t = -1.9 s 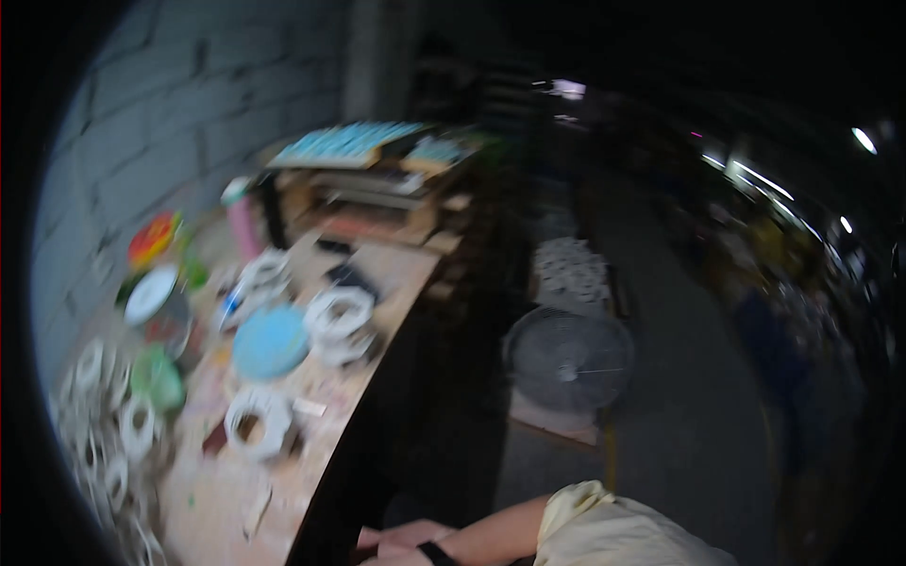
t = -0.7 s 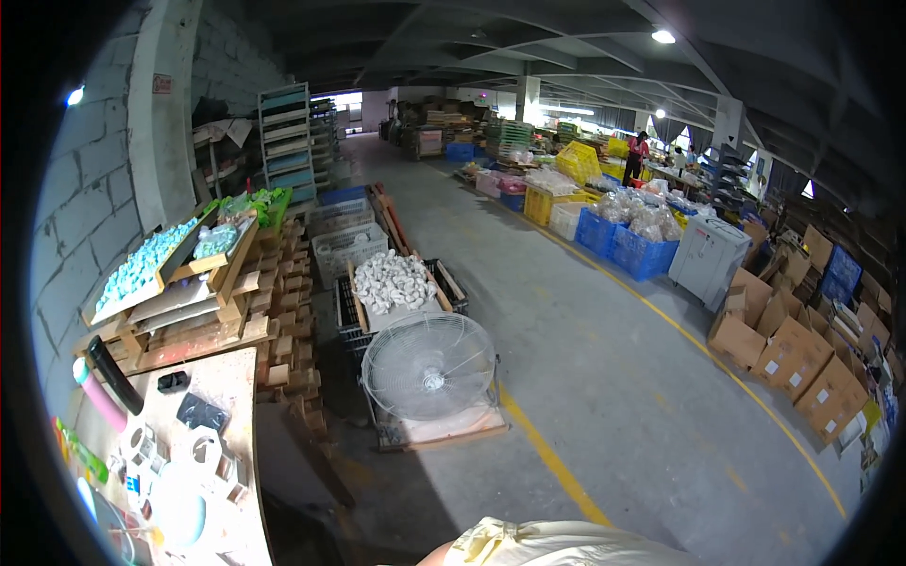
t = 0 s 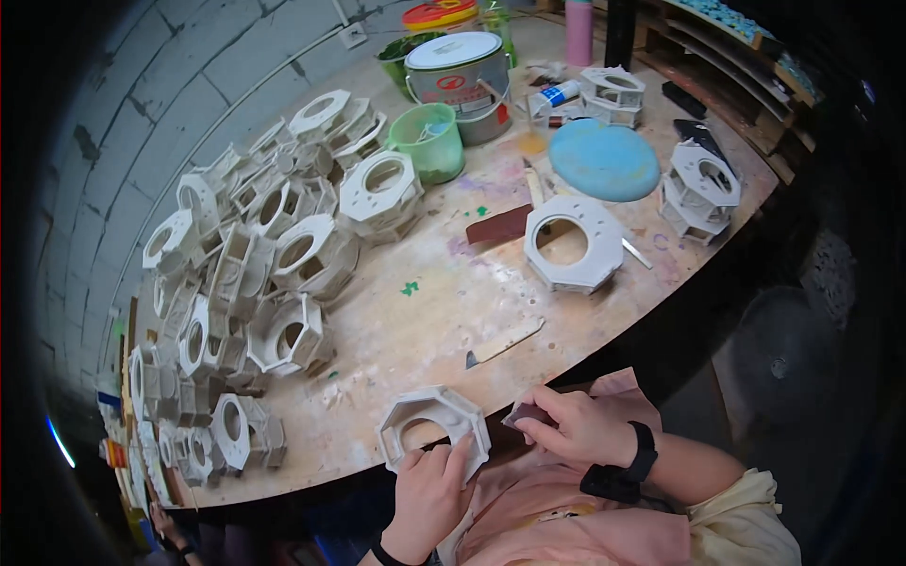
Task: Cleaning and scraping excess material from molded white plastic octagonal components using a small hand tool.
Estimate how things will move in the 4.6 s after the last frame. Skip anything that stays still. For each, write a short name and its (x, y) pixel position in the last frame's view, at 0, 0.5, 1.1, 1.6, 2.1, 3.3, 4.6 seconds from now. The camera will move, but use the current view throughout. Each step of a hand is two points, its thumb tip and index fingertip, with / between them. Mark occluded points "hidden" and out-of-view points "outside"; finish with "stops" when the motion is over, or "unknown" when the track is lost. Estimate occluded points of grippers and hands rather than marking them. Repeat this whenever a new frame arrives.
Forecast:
white octagonal molded frame: (433, 429) (441, 428) (451, 427) (451, 425) (426, 448) (477, 479) (468, 454)
small folded maroon sandpaper: (527, 416) (516, 414) (523, 415) (523, 423) (515, 420) (541, 449) (542, 434)
left hand: (472, 476)/(467, 439) (482, 479)/(478, 440) (491, 481)/(481, 439) (490, 479)/(480, 440) (443, 499)/(431, 463) (421, 471)/(427, 441) (484, 527)/(414, 444)
right hand: (522, 426)/(523, 414) (508, 423)/(511, 410) (511, 422)/(518, 409) (509, 432)/(513, 421) (524, 442)/(512, 435) (520, 480)/(519, 455) (517, 447)/(509, 437)

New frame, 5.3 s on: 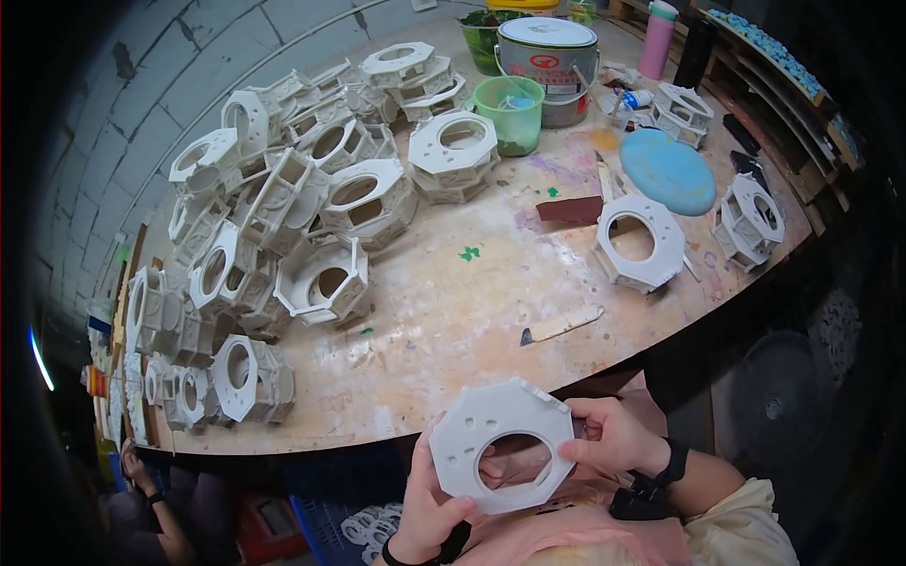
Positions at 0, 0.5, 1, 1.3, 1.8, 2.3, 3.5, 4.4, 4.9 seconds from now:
white octagonal molded frame: (503, 444) (469, 441) (495, 436) (503, 436) (507, 435) (506, 435) (494, 445) (490, 483) (498, 489)
small folded maroon sandpaper: (579, 427) (571, 392) (544, 406) (542, 402) (534, 406) (545, 392) (559, 406) (535, 437) (535, 442)
left hand: (482, 494)/(445, 417) (420, 446)/(449, 443) (463, 457)/(486, 436) (478, 458)/(493, 435) (487, 463)/(502, 439) (487, 461)/(499, 436) (464, 472)/(485, 441) (489, 505)/(468, 451) (501, 515)/(474, 474)
right hand: (551, 446)/(549, 432) (566, 401)/(555, 391) (536, 413)/(537, 399) (533, 408)/(540, 398) (528, 413)/(529, 402) (539, 401)/(540, 386) (550, 420)/(547, 402) (538, 495)/(534, 454) (545, 496)/(540, 457)

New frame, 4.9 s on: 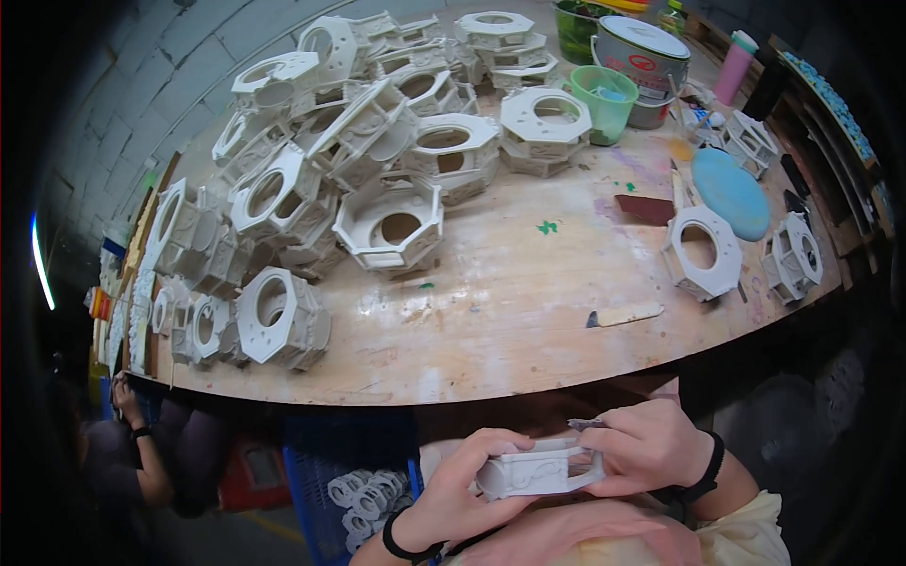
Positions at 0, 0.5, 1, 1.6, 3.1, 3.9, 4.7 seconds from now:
white octagonal molded frame: (541, 470) (534, 449) (545, 453) (562, 441) (559, 450) (551, 451) (558, 476)
small folded maroon sandpaper: (586, 424) (608, 424) (599, 457) (599, 474) (601, 471) hidden (633, 441)
left hand: (536, 497)/(521, 451) (534, 489)/(502, 457) (538, 502)/(517, 470) (558, 508)/(556, 479) (564, 508)/(568, 492) (556, 505)/(541, 454) (563, 519)/(565, 469)
right hand: (585, 482)/(590, 441) (595, 451)/(604, 442) (575, 477)/(569, 449) (574, 496)/(567, 470) (575, 499)/(580, 474) (572, 503)/(580, 478) (626, 448)/(628, 412)

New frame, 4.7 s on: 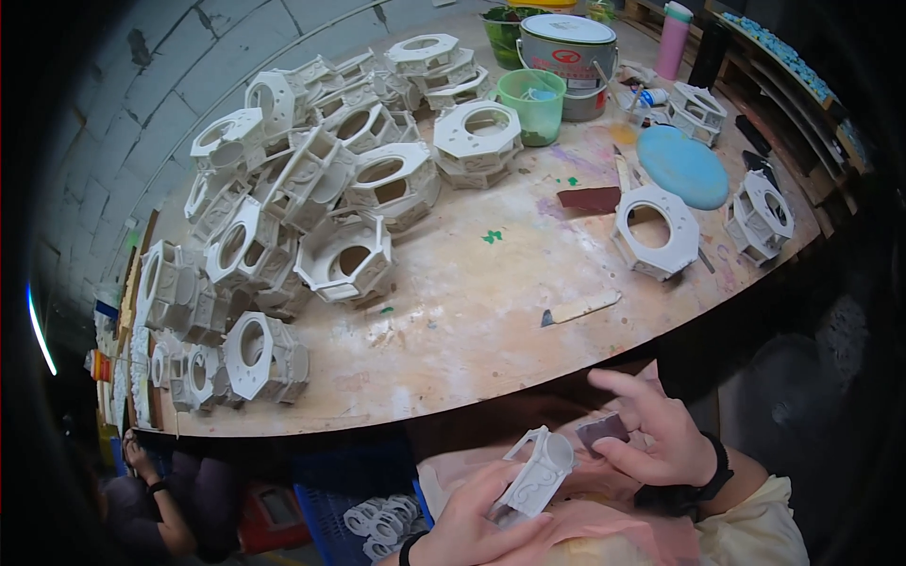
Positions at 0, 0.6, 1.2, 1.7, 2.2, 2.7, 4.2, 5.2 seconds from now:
white octagonal molded frame: (534, 475) (526, 469) (524, 462) (549, 478) (514, 467) (496, 466) (521, 431) (510, 428)
small folded maroon sandpaper: (602, 433) (559, 452) (566, 442) (560, 426) (601, 426) (572, 457) (570, 429) (583, 431)
left hand: (546, 518)/(538, 468) (563, 514)/(557, 465) (550, 505)/(547, 461) (562, 517)/(558, 470) (505, 509)/(504, 458) (411, 472)/(481, 429) (520, 497)/(477, 425) (496, 472)/(471, 424)
right hand: (597, 441)/(590, 405) (558, 467)/(556, 451) (560, 449)/(565, 435) (560, 440)/(561, 424) (589, 436)/(589, 422) (553, 490)/(554, 457) (574, 451)/(570, 434) (559, 461)/(560, 435)

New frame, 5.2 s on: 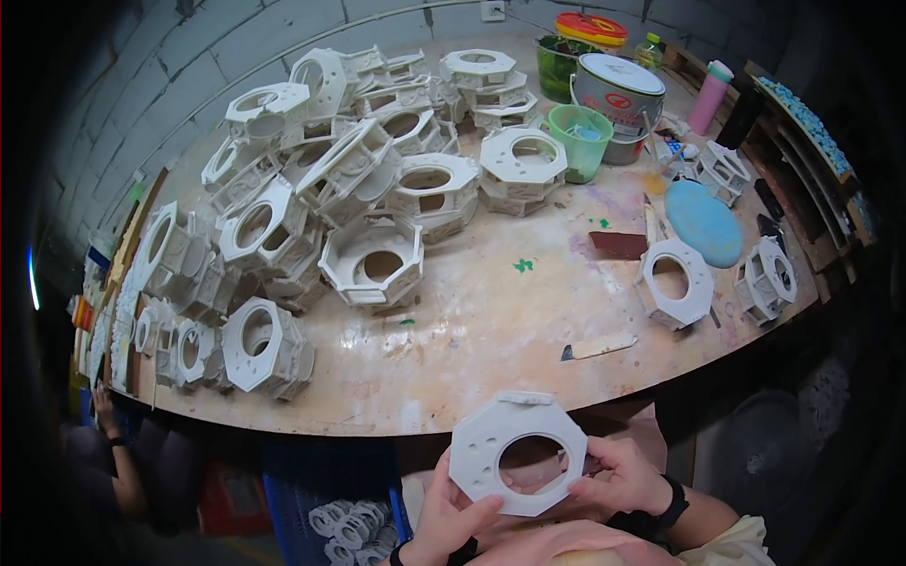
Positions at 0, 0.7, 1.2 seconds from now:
white octagonal molded frame: (518, 453) (448, 472) (445, 498)
small folded maroon sandpaper: (589, 463) (551, 480) (546, 494)
left hand: (501, 494)/(477, 445) (438, 494)/(468, 455) (421, 492)/(478, 465)
right hand: (564, 488)/(565, 464) (542, 508)/(544, 489) (534, 516)/(542, 502)

